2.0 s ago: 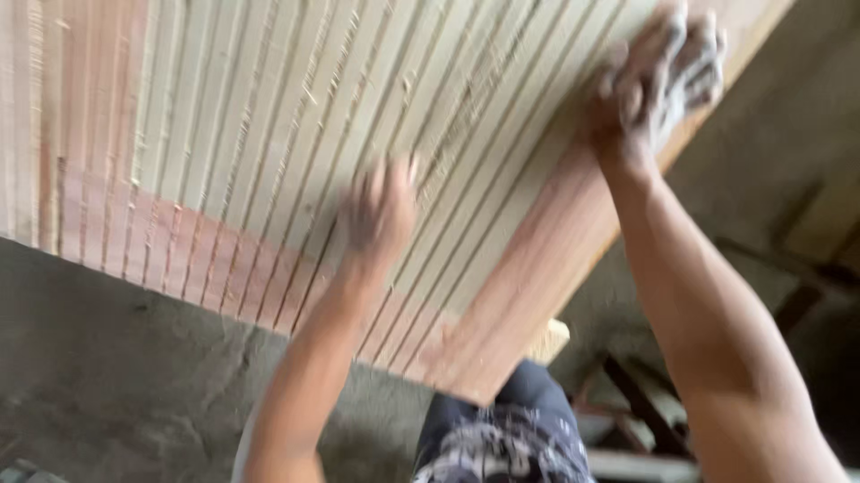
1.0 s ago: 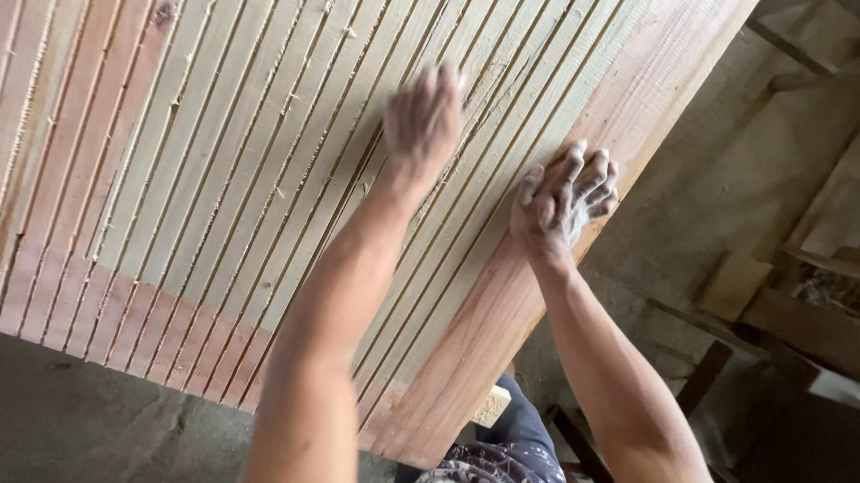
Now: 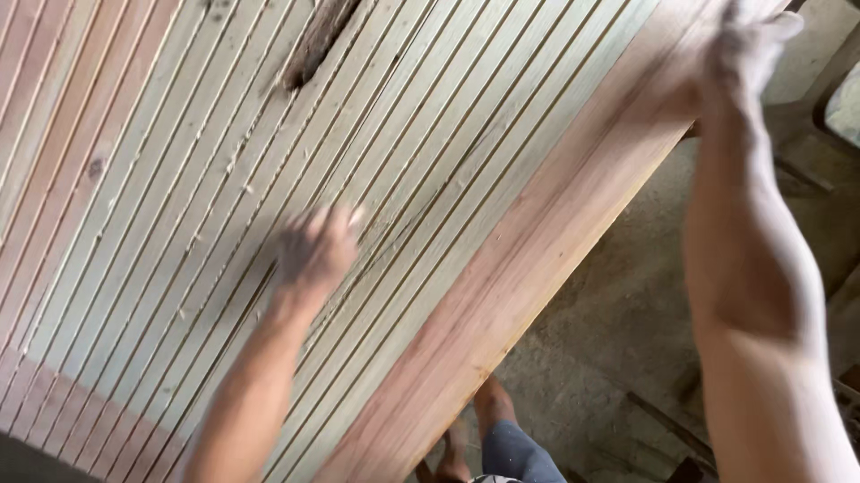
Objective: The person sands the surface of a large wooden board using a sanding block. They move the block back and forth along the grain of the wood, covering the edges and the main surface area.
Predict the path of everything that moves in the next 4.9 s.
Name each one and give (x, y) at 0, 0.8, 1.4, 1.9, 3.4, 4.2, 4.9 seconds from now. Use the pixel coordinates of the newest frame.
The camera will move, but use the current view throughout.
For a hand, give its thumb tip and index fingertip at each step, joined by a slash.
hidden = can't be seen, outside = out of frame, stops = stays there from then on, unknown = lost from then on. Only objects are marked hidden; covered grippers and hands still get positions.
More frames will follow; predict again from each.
small sandpaper sanding block: (355, 219) (480, 24) outside outside outside outside outside
left hand: (345, 225)/(342, 232) (475, 40)/(461, 58) outside outside outside outside outside
right hand: (733, 27)/(785, 42) outside/(807, 10) outside/(804, 12) outside outside outside outside

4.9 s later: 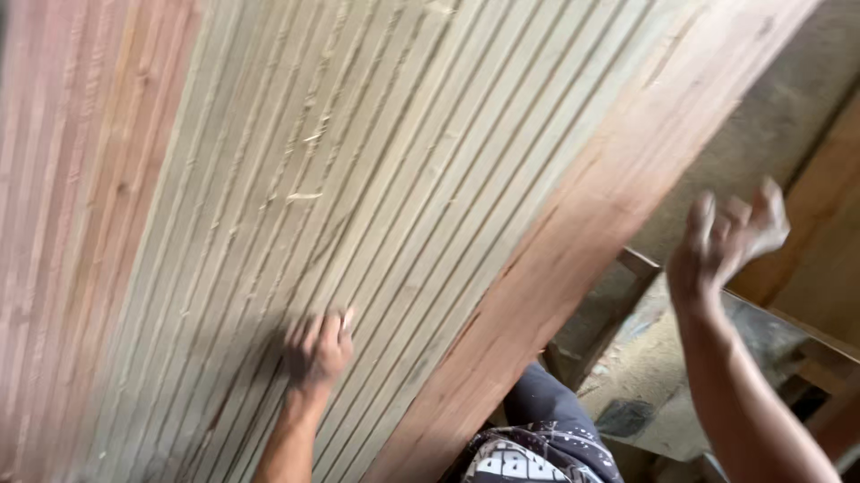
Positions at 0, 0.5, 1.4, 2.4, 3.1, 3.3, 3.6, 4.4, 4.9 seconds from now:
small sandpaper sanding block: (348, 319) (413, 210) outside outside outside outside outside outside (504, 11)
left hand: (349, 301)/(345, 306) (423, 181)/(413, 184) outside outside outside outside outside outside outside
right hand: (701, 196)/(758, 182) outside outside outside outside outside outside outside outside

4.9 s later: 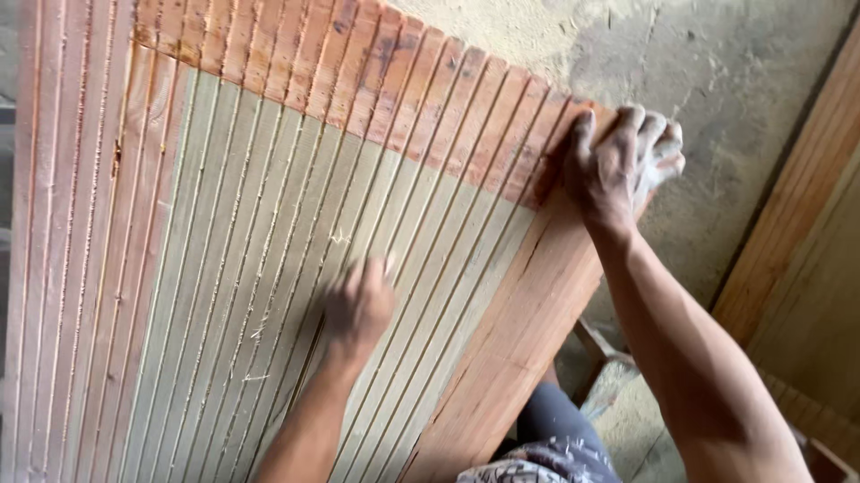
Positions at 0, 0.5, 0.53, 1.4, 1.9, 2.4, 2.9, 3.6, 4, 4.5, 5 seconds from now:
small sandpaper sanding block: (388, 268) (440, 163) (422, 198) (421, 188) (402, 272) (415, 231) (475, 72) (463, 115) (468, 92) (396, 260) outside
left hand: (401, 246)/(393, 252) (434, 172)/(422, 166) (419, 202)/(409, 200) (421, 193)/(409, 195) (412, 234)/(400, 239) (414, 222)/(406, 213) (457, 98)/(450, 91) (455, 131)/(442, 129) (459, 120)/(446, 113) (410, 218)/(399, 213) outside/(534, 4)

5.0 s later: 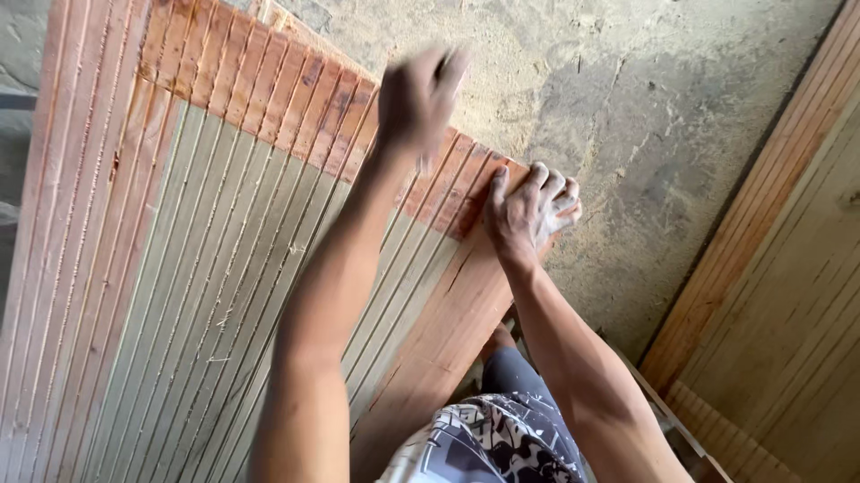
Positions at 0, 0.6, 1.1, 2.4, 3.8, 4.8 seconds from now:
small sandpaper sanding block: (453, 67) (416, 368) (458, 395) (525, 304) (428, 327) (499, 153)
left hand: (454, 63)/(444, 92) (410, 354)/(420, 363) (469, 420)/(463, 416) (433, 455)/(424, 451) (402, 419)/(342, 441) (433, 316)/(399, 353)
right hand: (500, 176)/(535, 174) (426, 385)/(425, 338) (462, 403)/(466, 399) (507, 295)/(536, 310) (405, 336)/(410, 316) (474, 161)/(499, 147)

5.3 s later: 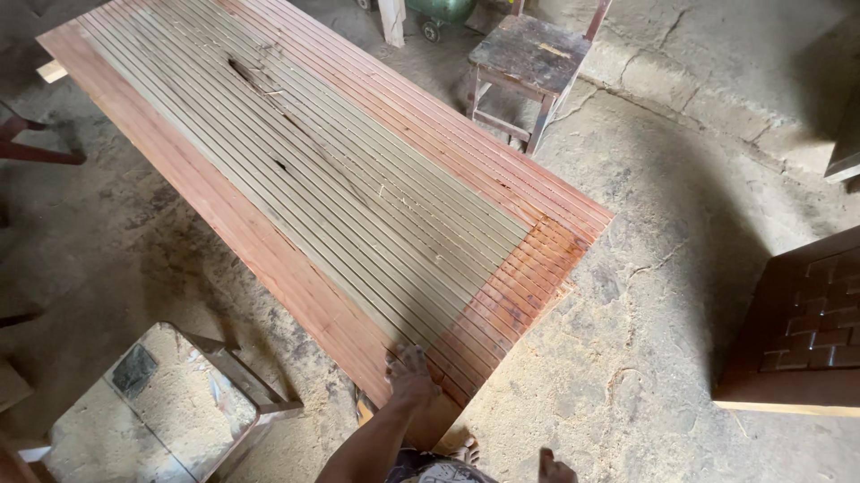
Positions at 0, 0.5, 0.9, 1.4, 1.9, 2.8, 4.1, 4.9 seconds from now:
small sandpaper sanding block: (546, 463) (530, 470) (524, 480) outside (527, 482) outside (525, 416) (525, 420)
left hand: (444, 389)/(416, 344) (457, 396)/(418, 348) (458, 400)/(438, 355) (458, 398)/(423, 350) (458, 396)/(417, 349) (457, 396)/(415, 348) (525, 445)/(518, 448) (516, 452)/(504, 450)
right hand: (526, 433)/(540, 466) (515, 450)/(523, 467) (512, 454)/(521, 477) (507, 466)/outside (512, 457)/outside (517, 466)/outside (532, 406)/(526, 417) (530, 408)/(527, 424)

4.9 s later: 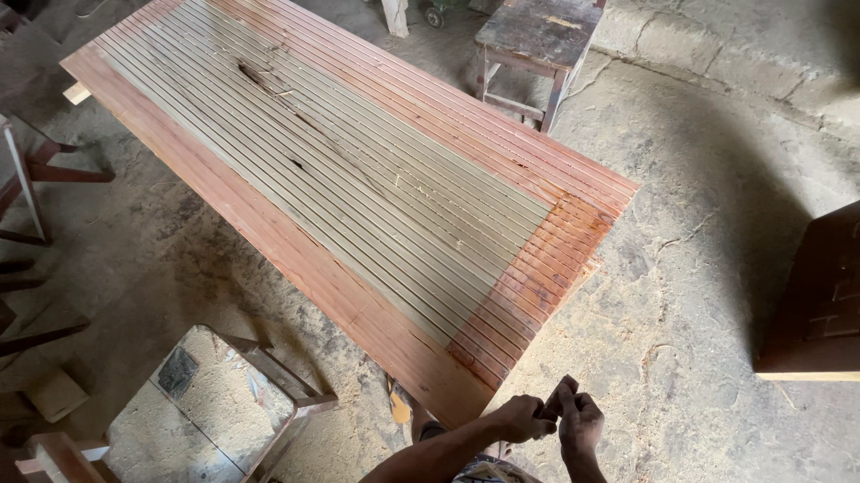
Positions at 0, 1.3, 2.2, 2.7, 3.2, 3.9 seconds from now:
small sandpaper sanding block: (559, 397) (551, 393) (519, 405) (497, 398) (452, 444) (463, 449)
left hand: (552, 429)/(540, 427) (547, 420)/(544, 419) (523, 424)/(510, 429) (500, 427)/(505, 435) (455, 474)/(458, 470) (475, 474)/(480, 477)
right hand: (564, 384)/(562, 401) (546, 388)/(552, 407) (516, 396)/(516, 415) (496, 395)/(497, 409) (444, 430)/(449, 448) (455, 441)/(462, 455)

